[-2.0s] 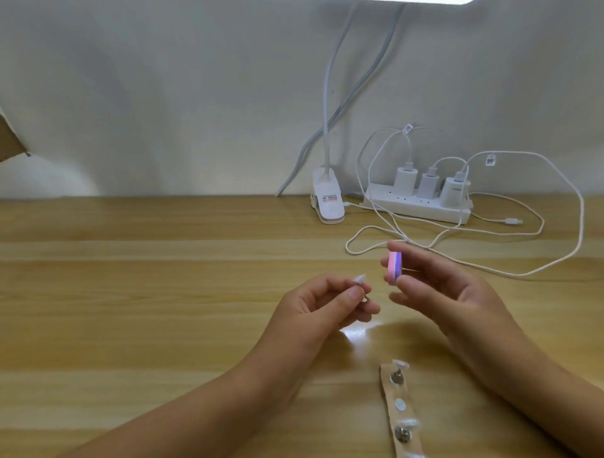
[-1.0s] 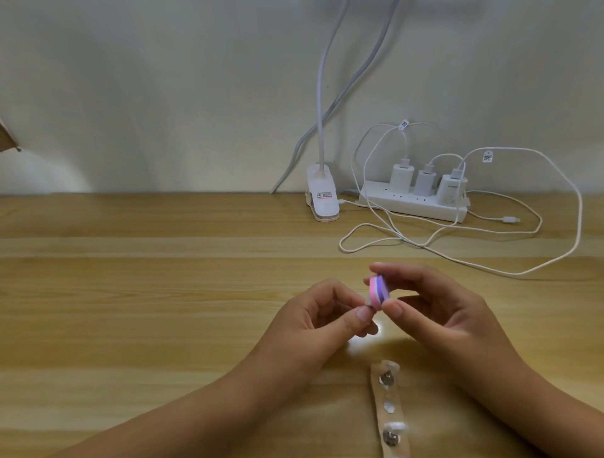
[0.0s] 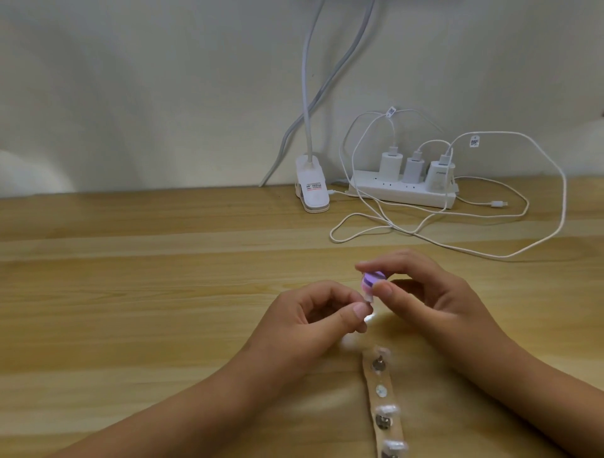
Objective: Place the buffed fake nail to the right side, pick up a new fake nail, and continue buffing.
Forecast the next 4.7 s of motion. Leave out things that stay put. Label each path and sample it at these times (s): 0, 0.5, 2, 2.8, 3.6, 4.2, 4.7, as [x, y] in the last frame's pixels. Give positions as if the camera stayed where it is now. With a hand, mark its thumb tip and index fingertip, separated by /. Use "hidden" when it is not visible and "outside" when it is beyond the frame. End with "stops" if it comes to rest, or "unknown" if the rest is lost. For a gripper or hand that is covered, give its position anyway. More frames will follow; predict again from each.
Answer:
pink and purple nail buffer block: [373, 280] [369, 284] [378, 267] [373, 278] [372, 286] stops
fake nail on metal stand: [369, 303] [364, 305] [360, 293] [364, 299] [369, 309] [366, 307] [365, 305]
left hand: [370, 308]/[372, 312] [364, 305]/[371, 310] [364, 296]/[364, 305] [363, 305]/[363, 311] [367, 311]/[371, 313] [364, 307]/[367, 314] [359, 306]/[365, 314]
right hand: [371, 287]/[360, 271] [376, 294]/[358, 269] [380, 284]/[373, 254] [372, 291]/[372, 264] [369, 294]/[361, 277] [365, 309]/[357, 278] [368, 296]/[358, 275]

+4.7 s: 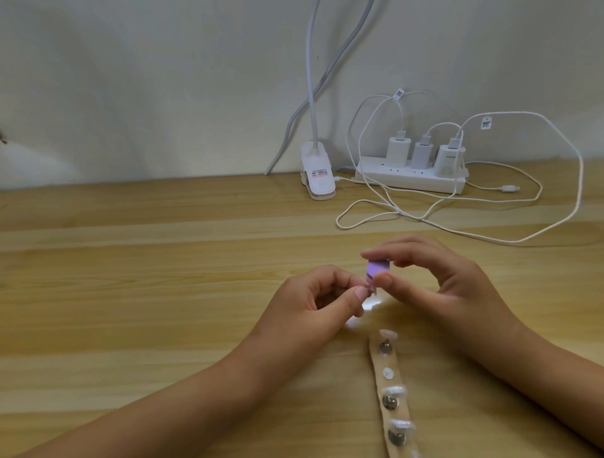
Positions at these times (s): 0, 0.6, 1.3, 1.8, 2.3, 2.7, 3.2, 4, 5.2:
pink and purple nail buffer block: [377, 270] [378, 274] [373, 271] [387, 268] [378, 272] [375, 283] [376, 279] [376, 267] [381, 266]
fake nail on metal stand: [372, 289] [371, 291] [363, 287] [372, 288] [374, 293] hidden hidden [364, 281] [362, 278]
left hand: [365, 290]/[371, 297] [366, 288]/[374, 296] [360, 284]/[369, 293] [370, 290]/[373, 297] [372, 293]/[376, 298] [370, 289]/[373, 295] [366, 287]/[371, 294] [359, 283]/[366, 288] [362, 284]/[366, 279]
right hand: [374, 280]/[365, 259] [379, 281]/[367, 260] [378, 279]/[368, 259] [389, 271]/[372, 257] [378, 278]/[367, 264] [369, 292]/[363, 268] [377, 279]/[369, 264] [379, 275]/[373, 253] [378, 277]/[381, 254]

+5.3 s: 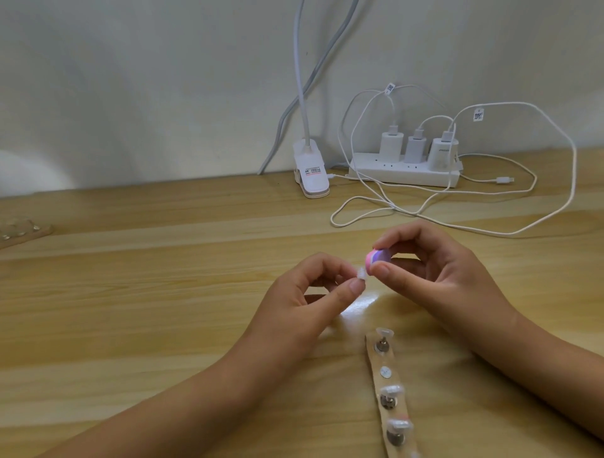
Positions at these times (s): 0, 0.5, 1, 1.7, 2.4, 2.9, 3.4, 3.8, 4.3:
pink and purple nail buffer block: [377, 259] [371, 272] [369, 273] [370, 271] [367, 273] [365, 273] [367, 270] [375, 264] [382, 246]
fake nail on metal stand: [361, 278] [359, 284] [360, 286] stops
left hand: [365, 283]/[365, 284] [369, 285]/[364, 290] [364, 289]/[360, 295] [367, 285]/[363, 294] [364, 286]/[360, 296] [364, 288]/[361, 297] [365, 285]/[361, 295] [367, 290]/[366, 294] [369, 306]/[363, 299]
right hand: [376, 273]/[377, 248] [364, 284]/[368, 259] [368, 283]/[367, 262] [367, 280]/[368, 260] [374, 279]/[363, 263] [372, 282]/[359, 258] [368, 283]/[357, 257] [384, 267]/[364, 247] [388, 260]/[371, 232]

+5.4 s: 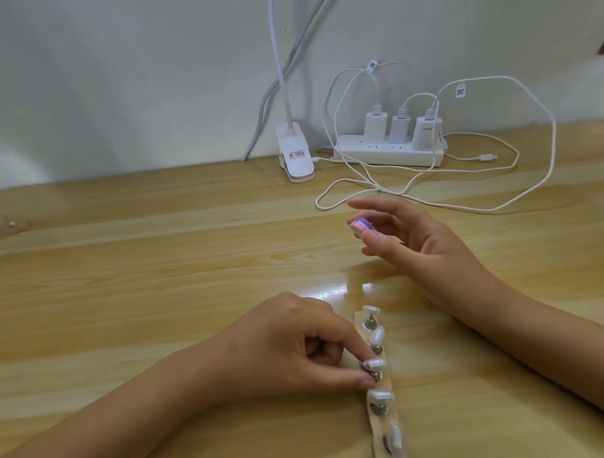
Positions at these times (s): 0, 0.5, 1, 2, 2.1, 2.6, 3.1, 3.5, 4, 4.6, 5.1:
pink and purple nail buffer block: [361, 227] [366, 221] [352, 263] [351, 254] [345, 269] [350, 260] [357, 243] [360, 241] [357, 247] [348, 250] [354, 247]
fake nail on metal stand: [374, 370] [325, 260] hidden hidden hidden hidden [339, 259] [341, 260] [337, 258] stops
left hand: [371, 378]/[374, 355] [337, 278]/[335, 277] [339, 271]/[355, 273] [339, 274]/[353, 278] [339, 272]/[349, 280] [338, 272]/[349, 279] [336, 270]/[348, 268] [339, 271]/[350, 265] [337, 270]/[334, 274] stops
right hand: [362, 236]/[347, 207] [367, 230]/[348, 209] [355, 274]/[330, 242] [350, 271]/[331, 240] [350, 277]/[326, 245] [352, 274]/[333, 245] [361, 259]/[345, 221] [360, 254]/[348, 225] [362, 258]/[352, 224] [349, 260]/[339, 231] [353, 254]/[347, 228]

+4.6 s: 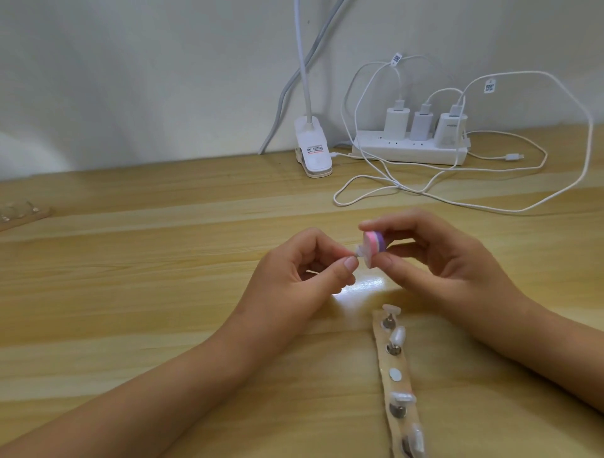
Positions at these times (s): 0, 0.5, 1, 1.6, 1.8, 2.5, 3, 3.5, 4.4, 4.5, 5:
pink and purple nail buffer block: [373, 246] [380, 244] [371, 252] [370, 250] [369, 249] [377, 251] [376, 258] [388, 230] [383, 262] stops
fake nail on metal stand: [359, 253] [361, 254] [361, 255] [356, 251] [354, 252] [369, 266] [367, 267] [368, 257] [381, 279] [379, 273] [375, 269]
left hand: [358, 263]/[356, 268] [358, 265]/[357, 267] [358, 265]/[357, 268] [354, 262]/[351, 266] [354, 262]/[351, 264] [362, 273]/[362, 274] [363, 271]/[364, 271] [363, 266]/[365, 265] [376, 284]/[379, 280] [373, 282]/[373, 282] [373, 279]/[370, 280]
right hand: [374, 256]/[364, 226] [380, 250]/[373, 224] [376, 261]/[363, 227] [370, 266]/[357, 231] [373, 265]/[353, 230] [384, 263]/[355, 241] [378, 266]/[353, 245] [389, 234]/[373, 209] [385, 256]/[386, 267] [389, 248]/[386, 267] [387, 243]/[379, 275]

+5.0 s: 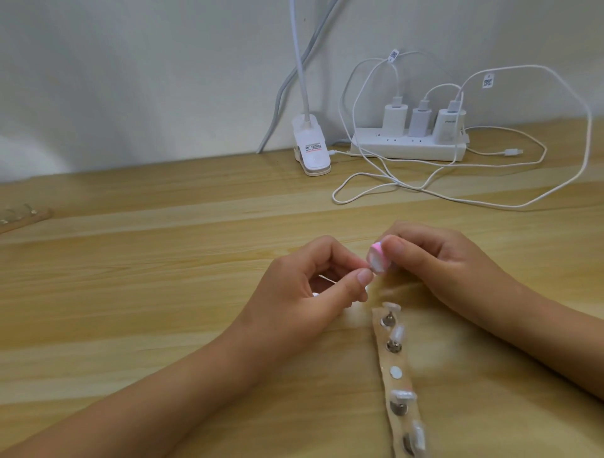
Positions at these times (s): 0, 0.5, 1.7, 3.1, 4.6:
pink and purple nail buffer block: [379, 256] [381, 252] [387, 251] [379, 253] [407, 228]
right hand: [386, 241]/[378, 273] [389, 238]/[369, 265] [390, 241]/[372, 262] [388, 242]/[365, 264] [411, 232]/[375, 207]

